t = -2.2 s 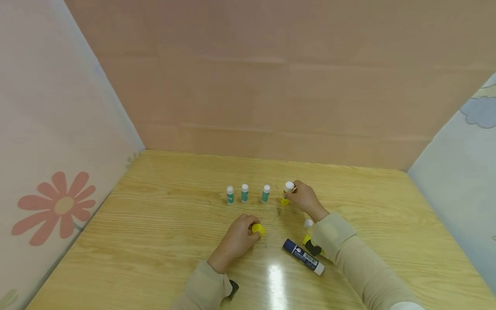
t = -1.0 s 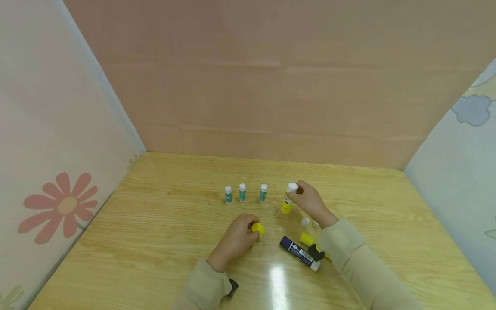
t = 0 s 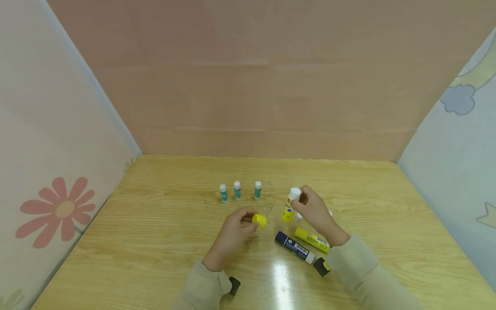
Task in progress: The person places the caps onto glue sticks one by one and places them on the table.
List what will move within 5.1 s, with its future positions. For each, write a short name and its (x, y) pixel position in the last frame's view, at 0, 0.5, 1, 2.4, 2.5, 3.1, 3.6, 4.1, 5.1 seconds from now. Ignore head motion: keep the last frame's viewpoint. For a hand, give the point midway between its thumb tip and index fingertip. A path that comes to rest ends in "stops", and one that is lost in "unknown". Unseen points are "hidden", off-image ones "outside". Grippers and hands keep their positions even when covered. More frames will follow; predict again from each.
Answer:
yellow glue stick: (291, 206) (289, 216) (286, 225) (282, 232) (283, 232) (282, 234) (282, 234) (280, 236) (273, 239)
yellow glue stick cap: (260, 220) (260, 216) (260, 215) (263, 222) (264, 222) (267, 226) (268, 227) (267, 230) (264, 232)
left hand: (263, 221) (261, 216) (261, 215) (265, 220) (265, 221) (268, 225) (270, 227) (268, 230) (265, 232)
right hand: (297, 203) (291, 213) (284, 222) (279, 233) (279, 234) (279, 237) (278, 236) (276, 239) (272, 242)

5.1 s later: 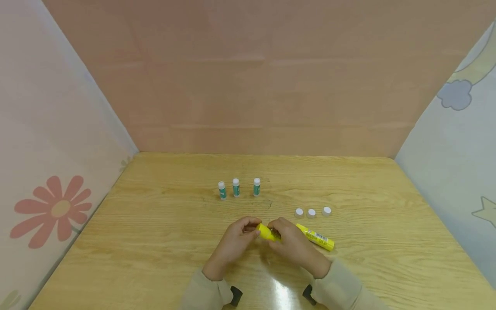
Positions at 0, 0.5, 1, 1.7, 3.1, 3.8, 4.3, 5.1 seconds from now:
yellow glue stick: (273, 237) (272, 238) (272, 241) (269, 245) (269, 246) (274, 252) stops
yellow glue stick cap: (263, 230) (262, 231) (261, 235) (257, 240) stops
left hand: (264, 229) (261, 230) (259, 229) (252, 224) (237, 218) (233, 217) (229, 218) (217, 207)
right hand: (272, 239) (272, 240) (269, 243) (266, 248) (268, 248) (277, 241) (280, 246) (300, 230)

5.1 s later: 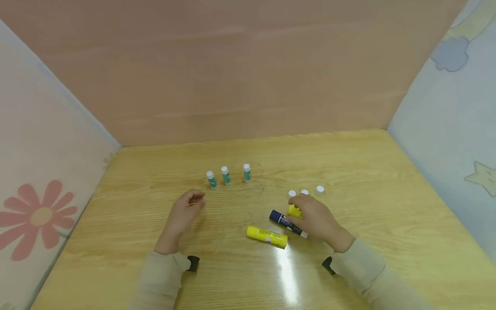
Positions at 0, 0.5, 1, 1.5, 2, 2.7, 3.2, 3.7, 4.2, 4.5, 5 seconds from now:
small white cap: (320, 189) (320, 189) (320, 189) (320, 189) (320, 189) (320, 189) (320, 192) (320, 194) (322, 201) stops
left hand: (207, 199) (209, 193) (208, 191) (209, 189) (210, 185) (211, 185) (213, 183) (215, 183) (217, 184) (215, 185) (209, 185)
right hand: (293, 215) (306, 207) (315, 202) (321, 198) (322, 196) (324, 195) (323, 195) (322, 196) (324, 204) stops

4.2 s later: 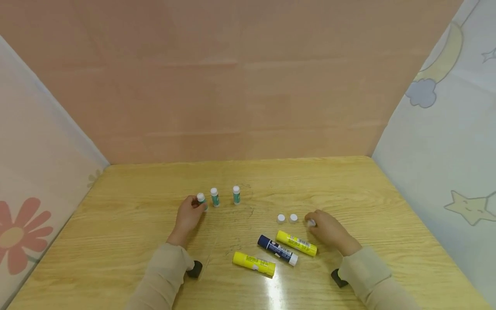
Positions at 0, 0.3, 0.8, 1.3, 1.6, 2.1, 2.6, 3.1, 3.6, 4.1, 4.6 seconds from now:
small teal glue stick: (202, 202) (199, 203) (194, 206) (197, 212) (201, 215) (211, 219) (212, 220) (212, 220) (214, 223) (219, 227) (223, 229)
small white cap: (311, 223) (313, 223) (312, 222) (308, 222) (306, 222) (300, 217) (294, 220) (287, 220) (283, 223) (279, 224) (274, 224)
left hand: (205, 204) (203, 205) (197, 205) (202, 209) (205, 214) (214, 219) (216, 221) (217, 221) (220, 224) (226, 228) (230, 231)
right hand: (313, 227) (315, 227) (315, 225) (312, 224) (313, 224) (306, 220) (300, 223) (294, 224) (288, 225) (286, 226) (280, 226)

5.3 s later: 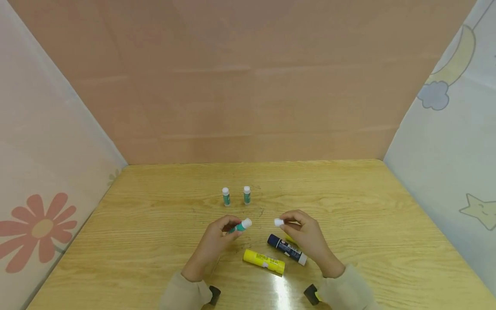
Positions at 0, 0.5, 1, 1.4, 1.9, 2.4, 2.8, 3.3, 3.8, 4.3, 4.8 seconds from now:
small teal glue stick: (239, 228) (242, 230) (245, 232) (249, 234) (250, 236) (251, 237) (251, 238) (252, 238) (254, 238) (251, 236) (243, 235)
small white cap: (278, 222) (275, 224) (271, 226) (270, 227) (267, 230) (267, 232) (266, 236) (264, 236) (266, 235) (262, 234) (254, 229)
left hand: (245, 231) (249, 233) (253, 235) (256, 237) (258, 239) (258, 241) (258, 243) (260, 243) (262, 242) (258, 240) (250, 238)
right hand: (285, 226) (280, 227) (276, 229) (275, 230) (273, 232) (272, 236) (271, 240) (270, 241) (270, 240) (269, 237) (282, 232)

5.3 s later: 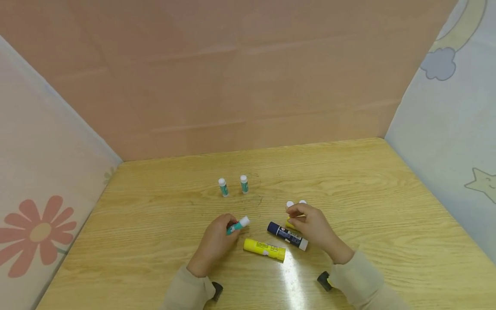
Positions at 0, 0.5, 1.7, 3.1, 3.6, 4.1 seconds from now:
small teal glue stick: (236, 227) (235, 229) (235, 232) (230, 236) stops
left hand: (242, 231) (240, 234) (238, 237) (218, 218) (215, 209) (217, 203)
right hand: (292, 220) (302, 215) (313, 207) (309, 206) stops

